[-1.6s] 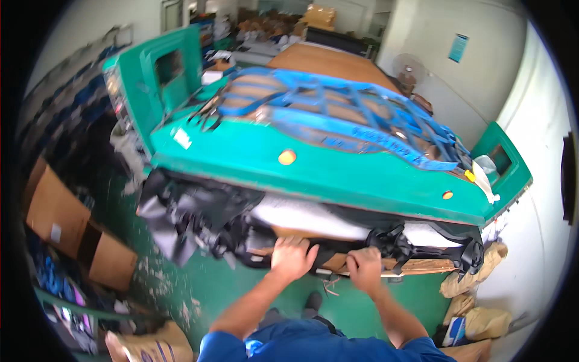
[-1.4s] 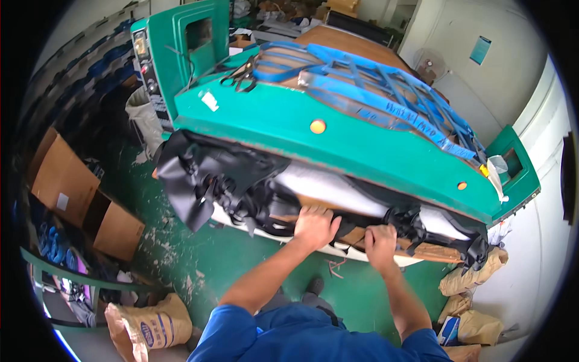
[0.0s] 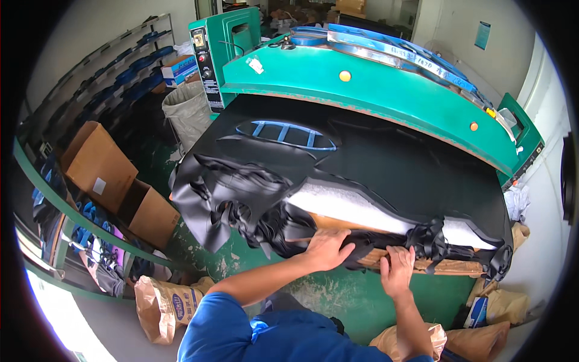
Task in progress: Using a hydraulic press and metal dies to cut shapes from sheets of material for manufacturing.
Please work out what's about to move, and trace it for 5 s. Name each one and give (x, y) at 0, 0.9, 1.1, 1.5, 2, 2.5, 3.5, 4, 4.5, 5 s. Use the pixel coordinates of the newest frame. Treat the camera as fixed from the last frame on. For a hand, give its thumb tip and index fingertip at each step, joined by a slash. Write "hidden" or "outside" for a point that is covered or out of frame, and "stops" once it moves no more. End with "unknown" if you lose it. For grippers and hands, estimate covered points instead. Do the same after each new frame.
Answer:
blue oval cutting die: (286, 136) (279, 137) (277, 136) (279, 130) (282, 139) (284, 116) stops
wooden sliding board with layered black sheets: (353, 186) (343, 191) (343, 191) (343, 191) (343, 191) (343, 191) (343, 191) (343, 191) (350, 186) (352, 199)
left hand: (351, 246)/(347, 231) (243, 143)/(244, 125) (245, 144)/(244, 125) (242, 144)/(239, 118) (239, 147)/(239, 121) (239, 147)/(238, 123) (239, 146)/(240, 124) (240, 145)/(240, 126) (336, 243)/(337, 232) (328, 247)/(331, 240)
right hand: (384, 260)/(390, 248) (262, 137)/(267, 138) (258, 136)/(267, 139) (261, 125)/(268, 129) (279, 141)/(292, 143) (279, 117)/(290, 120) (281, 121)/(293, 124) (371, 168)/(380, 163) (442, 257)/(443, 255) (439, 259)/(436, 259)

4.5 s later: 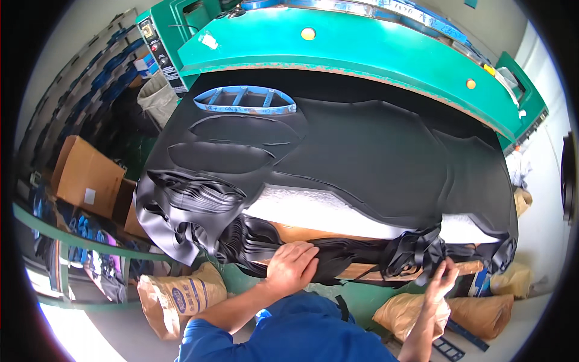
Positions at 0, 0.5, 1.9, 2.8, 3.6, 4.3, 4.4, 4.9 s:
wooden sliding board with layered black sheets: (339, 172) (342, 187) (367, 195) (367, 195) (360, 178) (353, 172) (349, 169) (345, 165)
left hand: (315, 261)/(316, 248) (308, 263)/(311, 257) (314, 167)/(309, 155) (322, 183)/(316, 176) (338, 242)/(327, 241) (344, 247)/(332, 238) (343, 252)/(331, 244) (289, 213)/(293, 184)
right hand: (445, 263)/(447, 260) (441, 270)/(438, 267) (494, 206)/(491, 208) (473, 222)/(472, 218) (448, 259)/(447, 256) (450, 256)/(448, 255) (450, 260)/(447, 258) (470, 242)/(467, 243)

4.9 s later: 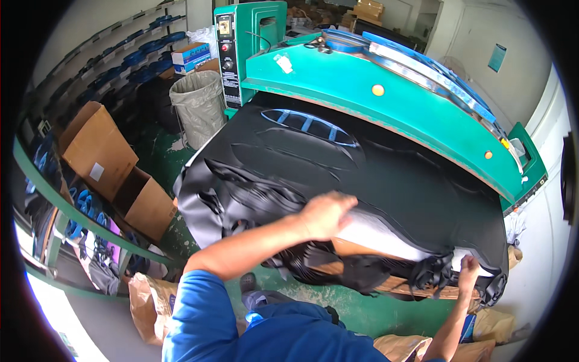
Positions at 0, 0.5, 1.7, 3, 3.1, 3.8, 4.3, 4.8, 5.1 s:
blue oval cutting die: (309, 127) (309, 127) (325, 95) (332, 39) stops
wooden sliding board with layered black sheets: (366, 195) (375, 205) stops
left hand: (349, 219)/(354, 198) (266, 134)/(262, 113) (267, 137)/(262, 115) (265, 139)/(261, 117) (264, 139)/(261, 117) (263, 132)/(260, 116) (230, 145)/(219, 134) (189, 212)/(172, 205) (201, 201)/(182, 191)
right hand: (465, 258)/(463, 260) (286, 132)/(297, 128) (314, 78)/(319, 80) (353, 31)/(346, 25) (359, 28)/(357, 21) (523, 161)/(525, 152) (489, 144)/(494, 136) (478, 117)/(485, 118) (485, 117)/(492, 116)

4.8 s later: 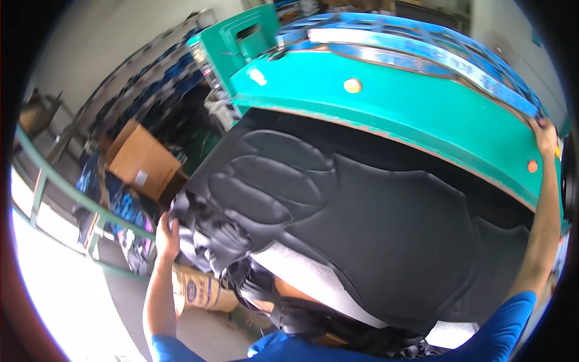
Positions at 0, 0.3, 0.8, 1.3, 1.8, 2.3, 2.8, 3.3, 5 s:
small rounded rectangular cutting die: (542, 123) (539, 120) (536, 178) (211, 144) (229, 149) (226, 149) (323, 139) (550, 179) hidden
left hand: (174, 221)/(165, 214) (181, 215)/(169, 205) (211, 163)/(209, 150) (232, 161)/(236, 145) (231, 159)/(234, 147) (232, 160)/(234, 148) (230, 160)/(233, 149) (215, 162)/(213, 148) (218, 177)/(236, 182)
right hand: (533, 119)/(542, 120) (542, 119)/(551, 119) (539, 209)/(543, 216) (222, 158)/(231, 151) (239, 153)/(251, 148) (236, 157)/(248, 147) (350, 167)/(370, 164) (554, 191)/(563, 198) (272, 178)/(276, 164)

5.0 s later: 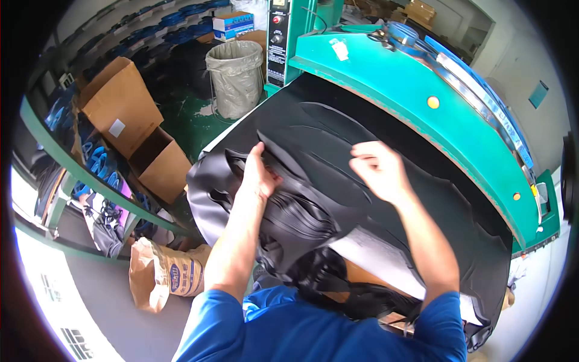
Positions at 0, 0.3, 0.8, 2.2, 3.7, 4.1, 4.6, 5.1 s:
bunch of black oval cut pieces: (312, 176) (292, 161) (305, 155) (344, 141) (336, 135) (368, 141) (426, 163) (434, 134)
left hand: (261, 144)/(274, 153) (263, 146)/(280, 152) (263, 148)/(280, 152) (281, 134)/(291, 155) (289, 132)/(309, 137) (297, 137)/(306, 145) (313, 147)/(306, 138) (312, 118)/(305, 118)
right hand: (372, 160)/(375, 147) (280, 152)/(290, 137) (283, 148)/(294, 143) (315, 126)/(326, 125) (315, 143)/(328, 115) (374, 128)/(391, 121) (453, 162)/(452, 155) (478, 131)/(471, 115)

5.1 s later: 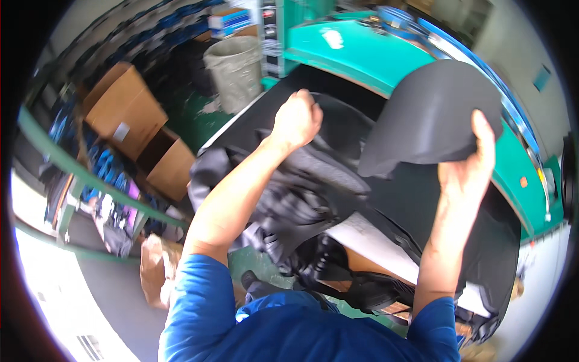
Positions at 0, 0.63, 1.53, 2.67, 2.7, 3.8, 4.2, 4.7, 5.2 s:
bunch of black oval cut pieces: (432, 118) (134, 228) (170, 266) hidden hidden hidden hidden hidden hidden
brown paper sack with blue print: (159, 270) (159, 270) (174, 271) (173, 265) (174, 265) (168, 265) (177, 266) stops
left hand: (312, 107)/(305, 106) (137, 259)/(136, 259) (189, 292)/(187, 287) (155, 290)/(158, 291) (156, 290)/(159, 292) (148, 289)/(141, 291) (208, 167)/(204, 155) (362, 125)/(355, 147) (360, 125)/(368, 149)
right hand: (478, 114)/(471, 98) (122, 213)/(124, 198) (183, 281)/(172, 269) (188, 234)/(190, 233) (191, 232)/(194, 231) (183, 248)/(185, 245) (228, 178)/(227, 169) (429, 166)/(430, 161) (394, 138)/(394, 132)

